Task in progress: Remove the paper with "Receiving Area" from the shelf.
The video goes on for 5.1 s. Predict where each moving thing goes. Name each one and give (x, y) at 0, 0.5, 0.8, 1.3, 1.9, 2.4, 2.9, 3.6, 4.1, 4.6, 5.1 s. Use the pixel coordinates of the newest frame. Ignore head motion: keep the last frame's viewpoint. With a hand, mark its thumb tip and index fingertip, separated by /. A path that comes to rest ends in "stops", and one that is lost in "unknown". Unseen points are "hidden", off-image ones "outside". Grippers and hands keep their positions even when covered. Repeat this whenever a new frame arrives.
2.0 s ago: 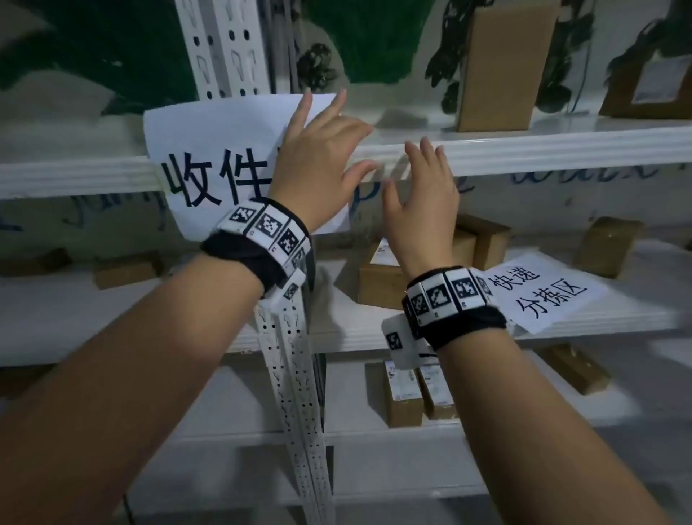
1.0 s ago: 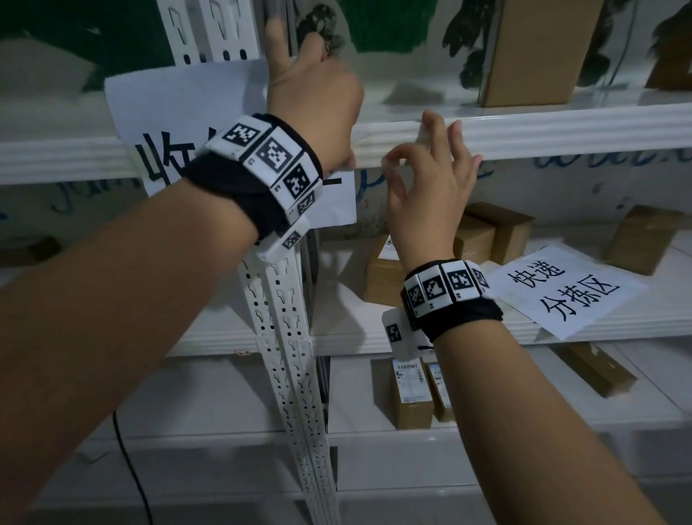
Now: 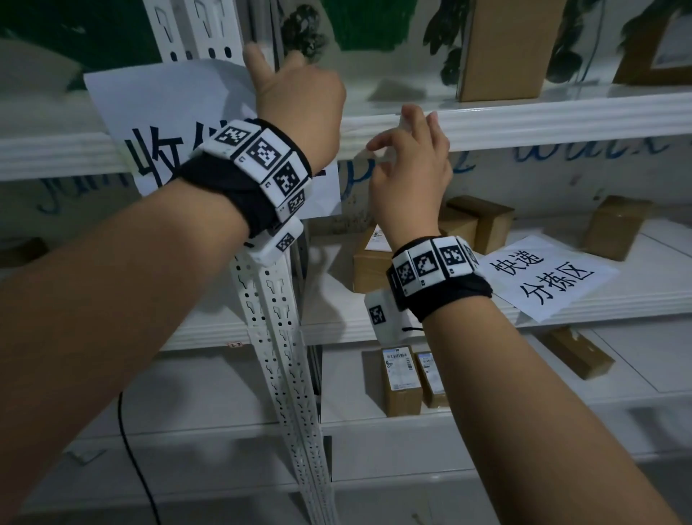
white "收件区" (Receiving Area) paper sign: (218, 141) (218, 141) (218, 141) (218, 141) (218, 141) (218, 141) (211, 148) (197, 148) (191, 148) (165, 162) (181, 176)
left hand: (312, 129)/(316, 135) (324, 133)/(328, 132) (326, 133)/(335, 140) (317, 134)/(332, 140) (323, 146)/(331, 151) (346, 147)/(360, 108) (311, 183)/(300, 85) (266, 194)/(246, 124) (238, 180)/(245, 147) (207, 171)/(217, 165) (107, 147)/(152, 170)
right hand: (387, 171)/(369, 154) (388, 167)/(372, 152) (399, 169)/(386, 109) (391, 147)/(370, 130) (390, 159)/(376, 153) (381, 152)/(372, 144) (334, 172)/(339, 192) (250, 166)/(291, 170) (258, 169)/(271, 160) (203, 194)/(209, 198) (160, 213)/(152, 213)

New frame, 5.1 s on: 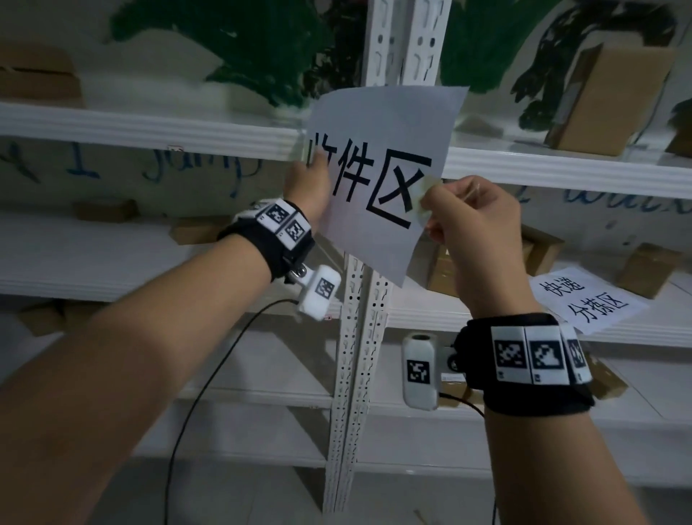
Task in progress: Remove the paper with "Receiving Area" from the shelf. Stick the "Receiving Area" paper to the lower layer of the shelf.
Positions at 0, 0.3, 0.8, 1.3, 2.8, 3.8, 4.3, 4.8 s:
white "收件区" (Receiving Area) paper sign: (373, 175) (360, 174) (350, 175) (348, 160) (234, 254) (201, 250) (230, 261) (234, 263)
left hand: (317, 145)/(315, 164) (308, 165)/(322, 180) (308, 156)/(324, 168) (288, 156)/(320, 164) (187, 248)/(129, 258) (250, 264)/(247, 259) (274, 275)/(272, 264) (278, 277)/(275, 264)
right hand: (431, 203)/(436, 203) (394, 187)/(404, 193) (365, 187)/(378, 204) (382, 170)/(394, 186) (306, 252)/(298, 230) (270, 272)/(266, 255) (289, 273)/(286, 265) (293, 264)/(309, 250)

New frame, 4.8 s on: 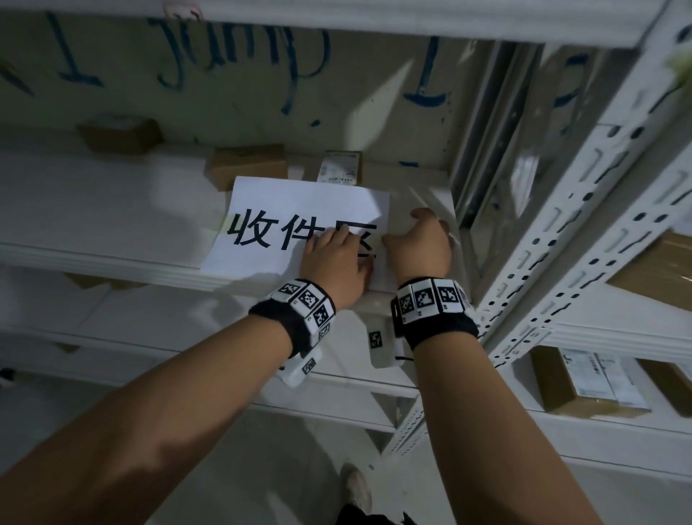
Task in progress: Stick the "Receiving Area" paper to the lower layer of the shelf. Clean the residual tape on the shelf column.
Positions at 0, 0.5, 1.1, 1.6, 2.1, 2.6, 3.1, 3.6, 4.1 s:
yellowish tape scraps: outside outside outside outside outside outside outside (685, 16) (691, 10)
left hand: (368, 257)/(360, 232) (438, 228)/(456, 198) outside outside (639, 254)/(645, 261) outside outside (686, 10)/outside outside
right hand: (391, 237)/(413, 211) (470, 199)/(475, 171) outside outside outside outside outside outside outside

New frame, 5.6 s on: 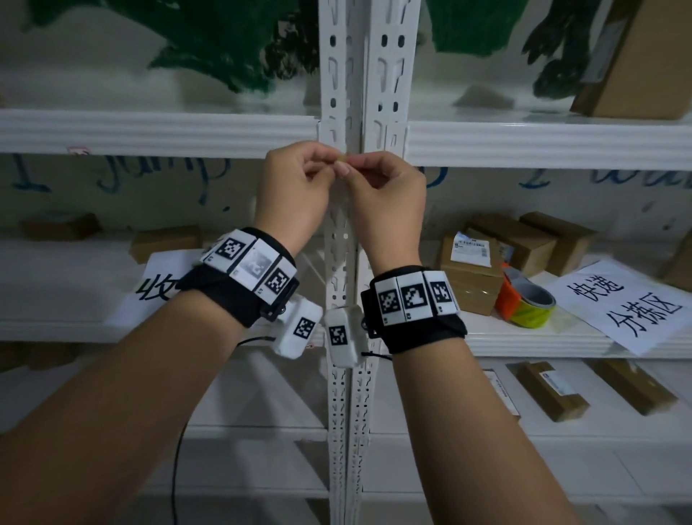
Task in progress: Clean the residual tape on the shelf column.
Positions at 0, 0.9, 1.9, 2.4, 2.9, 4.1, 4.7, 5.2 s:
yellowish tape scraps: (339, 160) (360, 156) (377, 162) (394, 157) (400, 169) (307, 212) (362, 255) hidden
left hand: (332, 166)/(340, 161) (342, 180)/(363, 167) (362, 185)/(360, 192) (355, 179)/(359, 181) (312, 149)/(318, 150) (303, 212)/(302, 210) (353, 256)/(363, 250) (556, 316)/(560, 311)
right hand: (344, 165)/(348, 166) (365, 167)/(366, 166) (380, 173)/(383, 167) (397, 167)/(401, 166) (403, 180)/(406, 179) (309, 226)/(312, 220) (358, 266)/(356, 277) (570, 318)/(566, 305)

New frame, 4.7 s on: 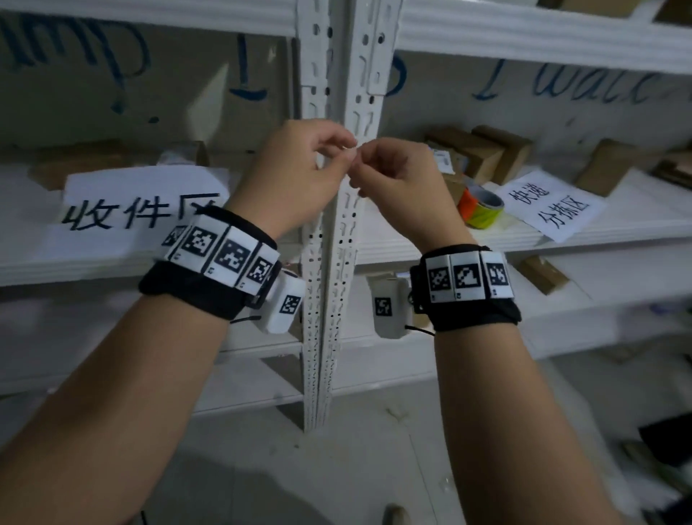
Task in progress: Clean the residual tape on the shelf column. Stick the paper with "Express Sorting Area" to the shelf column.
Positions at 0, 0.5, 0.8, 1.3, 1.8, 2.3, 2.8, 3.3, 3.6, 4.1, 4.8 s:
white "快递分拣区" (Express Sorting Area) paper sign: (547, 203) (547, 203) (547, 203) (556, 200) (563, 195) (550, 194) (548, 173) (494, 154) (449, 141) (348, 134) (327, 26)
left hand: (349, 148)/(357, 143) (520, 204)/(522, 200) (564, 214)/(554, 214) (547, 206)/(533, 212) (539, 204)/(536, 193) (593, 149)/(551, 166) (525, 167)/(533, 158) (448, 131)/(466, 143) (361, 132)/(385, 142) (188, 100)/(221, 111) (167, 20)/(187, 22)
right hand: (353, 161)/(350, 174) (527, 207)/(525, 196) (560, 229)/(558, 209) (563, 228)/(547, 224) (588, 189)/(578, 189) (596, 168)/(587, 163) (569, 179)/(553, 182) (552, 152)/(558, 164) (543, 128)/(526, 164) (471, 160)/(485, 155) (468, 39)/(471, 36)

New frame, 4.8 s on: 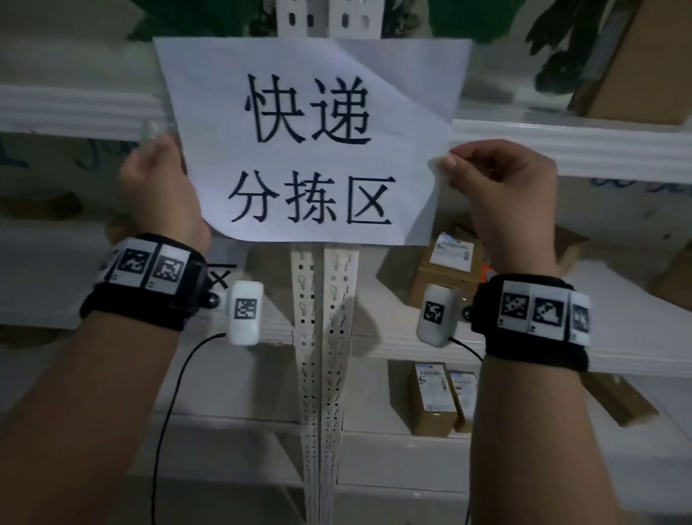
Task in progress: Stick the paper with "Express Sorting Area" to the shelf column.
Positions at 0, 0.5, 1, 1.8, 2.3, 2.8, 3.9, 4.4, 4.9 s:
white "快递分拣区" (Express Sorting Area) paper sign: (314, 143) (316, 126) (321, 131) (319, 130) (310, 127) (312, 124) (335, 124) (328, 126) (324, 125)
left hand: (169, 144)/(187, 145) (176, 115)/(177, 117) (186, 116)/(189, 135) (331, 141)/(324, 166) (424, 193)/(434, 127) (421, 187)/(428, 116) (312, 167)/(274, 109) (204, 100)/(156, 51) (272, 89)/(206, 34)
right hand: (445, 158)/(452, 155) (451, 138)/(457, 145) (445, 140)/(462, 143) (449, 135)/(502, 121) (474, 133)/(503, 113) (402, 156)/(432, 99) unknown

